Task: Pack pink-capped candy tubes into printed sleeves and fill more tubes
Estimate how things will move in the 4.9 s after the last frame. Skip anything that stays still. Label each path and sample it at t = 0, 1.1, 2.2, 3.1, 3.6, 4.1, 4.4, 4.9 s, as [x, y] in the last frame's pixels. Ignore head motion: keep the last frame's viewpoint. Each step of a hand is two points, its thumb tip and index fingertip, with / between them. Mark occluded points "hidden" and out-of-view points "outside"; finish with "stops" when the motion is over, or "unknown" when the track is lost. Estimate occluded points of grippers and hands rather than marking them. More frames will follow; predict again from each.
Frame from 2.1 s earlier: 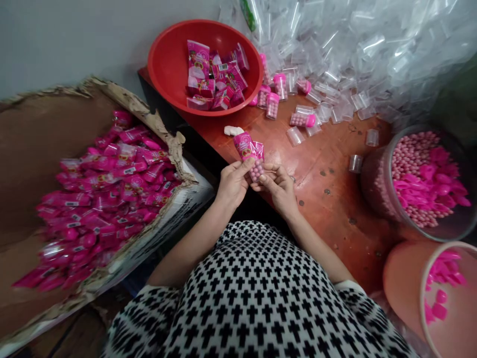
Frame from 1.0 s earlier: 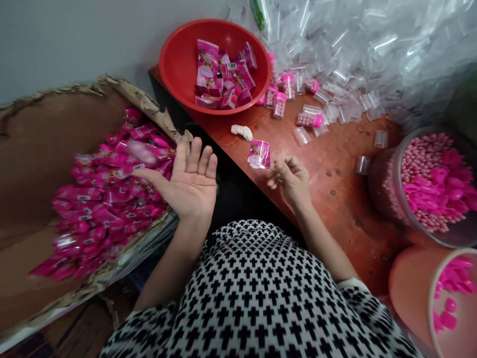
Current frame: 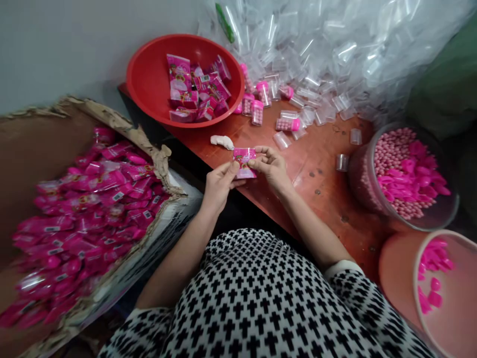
pink-capped candy tube: [288, 124] [283, 100] [242, 178] [240, 171] hidden hidden hidden hidden
pink printed sleeve: [244, 162] [221, 163] [225, 158] [231, 159] [170, 171] hidden hidden hidden
left hand: [244, 163]/[241, 162] [229, 159]/[225, 165] [242, 162]/[239, 163] [249, 171]/[247, 174] [199, 171]/[207, 171] [244, 165]/[245, 158] [241, 161]/[245, 158] [245, 161]/[244, 168]
right hand: [245, 160]/[254, 152] [280, 106]/[284, 94] [244, 185]/[248, 185] [247, 172]/[252, 177] [240, 164]/[249, 171] [253, 160]/[261, 171] [251, 155]/[258, 157] [241, 153]/[248, 148]

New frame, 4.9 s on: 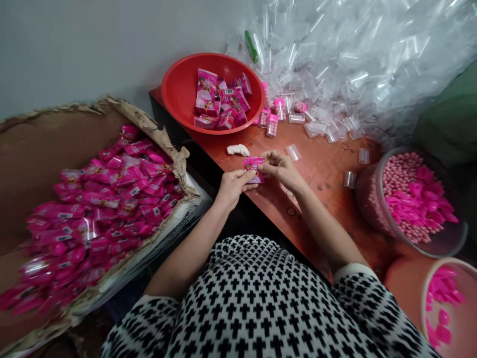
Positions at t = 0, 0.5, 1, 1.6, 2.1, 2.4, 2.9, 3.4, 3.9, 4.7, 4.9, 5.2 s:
pink-capped candy tube: [272, 124] [275, 123] [254, 176] [258, 182] [270, 188] [278, 186] [274, 174] [271, 176] [275, 180] [264, 175] [263, 174] [262, 179]
pink printed sleeve: [254, 168] [229, 161] [235, 159] [232, 151] [255, 169] [249, 165] [256, 172] [255, 175] [256, 177] [244, 172] [243, 170] [243, 167]
left hand: [260, 169]/[256, 176] [235, 156]/[234, 164] [236, 155]/[240, 161] [236, 149]/[238, 159] [257, 167]/[258, 176] [244, 160]/[252, 166] [259, 171]/[258, 177] [260, 183]/[251, 194] [257, 184]/[256, 191] [241, 166]/[245, 174] [237, 164]/[244, 170] [236, 164]/[244, 166]
right hand: [256, 161]/[262, 157] [275, 131]/[276, 136] [254, 182]/[255, 186] [260, 184]/[260, 188] [271, 176]/[264, 179] [278, 172]/[279, 183] [282, 160]/[271, 171] [276, 160]/[258, 174] [277, 161]/[269, 173] [264, 155]/[260, 161] [273, 152]/[258, 166] [270, 161]/[256, 166]

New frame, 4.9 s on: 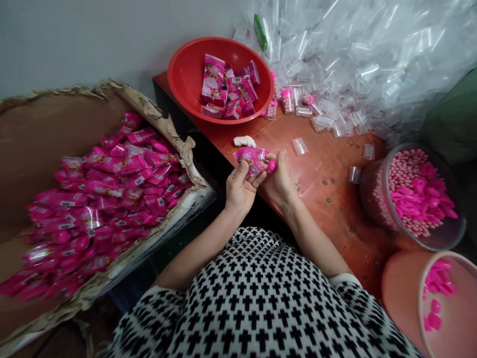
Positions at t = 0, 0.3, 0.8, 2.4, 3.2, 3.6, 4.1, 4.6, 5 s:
pink-capped candy tube: [271, 166] [269, 171] [267, 166] hidden [299, 186] [295, 182] [290, 184] [285, 179] [286, 178]
pink printed sleeve: [252, 160] [252, 158] [251, 158] [254, 160] [278, 167] [267, 169] [267, 162] [270, 157] [275, 153]
left hand: [246, 155]/[252, 161] [243, 155]/[251, 158] [243, 158]/[250, 158] [256, 156]/[258, 162] [283, 166]/[276, 172] [267, 161]/[265, 165] [265, 159]/[266, 163] [274, 154]/[270, 162] [289, 157]/[278, 168]
right hand: [282, 144]/[266, 157] [279, 152]/[263, 158] [267, 166]/[265, 151] unknown

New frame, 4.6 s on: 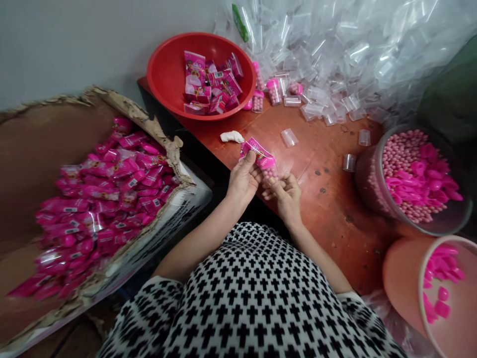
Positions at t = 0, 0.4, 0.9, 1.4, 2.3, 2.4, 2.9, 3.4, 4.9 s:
pink-capped candy tube: [269, 171] [270, 170] [271, 168] [271, 169] [264, 171] [262, 172] [253, 168] hidden hidden
pink printed sleeve: [255, 150] [258, 145] [263, 142] [264, 149] [253, 153] [254, 156] [248, 159] hidden hidden
pink printed sleeve: hidden hidden hidden hidden hidden hidden hidden [249, 155] [239, 145]
left hand: [258, 147]/[256, 155] [271, 148]/[263, 161] [276, 152]/[265, 165] [281, 156]/[269, 164] [269, 161]/[263, 169] [269, 163]/[262, 171] [260, 170]/[257, 176] [246, 156]/[242, 148] [242, 143]/[239, 154]
right hand: [270, 177]/[276, 179] [270, 176]/[273, 179] [271, 175]/[276, 179] [271, 175]/[274, 180] [269, 179]/[268, 174] [266, 179]/[267, 176] [253, 175]/[264, 175] [265, 162]/[270, 169] [286, 85]/[291, 86]

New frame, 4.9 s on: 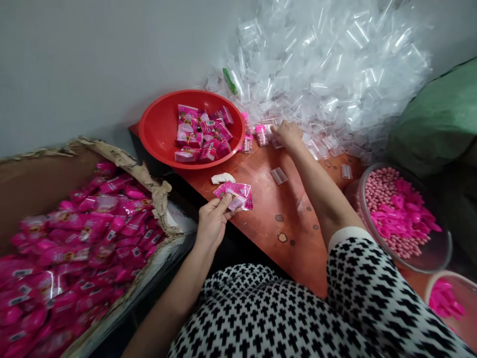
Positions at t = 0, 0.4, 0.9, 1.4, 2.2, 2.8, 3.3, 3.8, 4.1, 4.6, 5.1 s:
pink-capped candy tube: [277, 130] [296, 132] [258, 211] [254, 212] [255, 214] [260, 214] [248, 221] hidden hidden hidden hidden
pink printed sleeve: [232, 195] [230, 195] [234, 193] [236, 192] [242, 193] [254, 199] [239, 207] hidden hidden hidden hidden
pink printed sleeve: hidden hidden hidden hidden hidden [246, 201] [246, 201] [246, 201] [246, 202] [248, 206] [231, 205]
left hand: [235, 195]/[232, 202] [232, 191]/[230, 195] [234, 190]/[237, 195] [248, 196]/[242, 198] [259, 201]/[252, 207] [271, 215]/[258, 221] [258, 223]/[251, 224] [245, 200]/[242, 190] [242, 196]/[244, 193] [249, 203]/[249, 202] [239, 197]/[235, 203]
right hand: [274, 129]/[278, 128] [296, 140]/[295, 137] [262, 218]/[263, 206] [256, 222]/[261, 208] [255, 223]/[263, 216] [261, 221]/[266, 213] [253, 221]/[258, 215] [261, 210]/[262, 209] [259, 204]/[260, 206] [244, 201]/[253, 186] [256, 143]/[264, 136]

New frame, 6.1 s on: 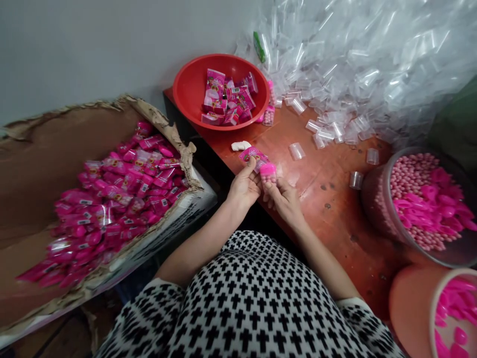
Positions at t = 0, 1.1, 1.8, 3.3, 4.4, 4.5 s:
pink-capped candy tube: [268, 177] [268, 176] [267, 188] [268, 177] hidden hidden
pink printed sleeve: [255, 157] [264, 150] [277, 167] [264, 153] hidden hidden
left hand: [255, 152]/[258, 161] [277, 165]/[270, 177] [279, 177]/[272, 186] [272, 163]/[268, 171] [260, 168]/[260, 163] [258, 166]/[258, 163]
right hand: [265, 181]/[266, 192] [266, 178]/[261, 185] [281, 146]/[282, 158] [266, 182]/[272, 182] [276, 167]/[278, 175] [275, 166]/[277, 174]

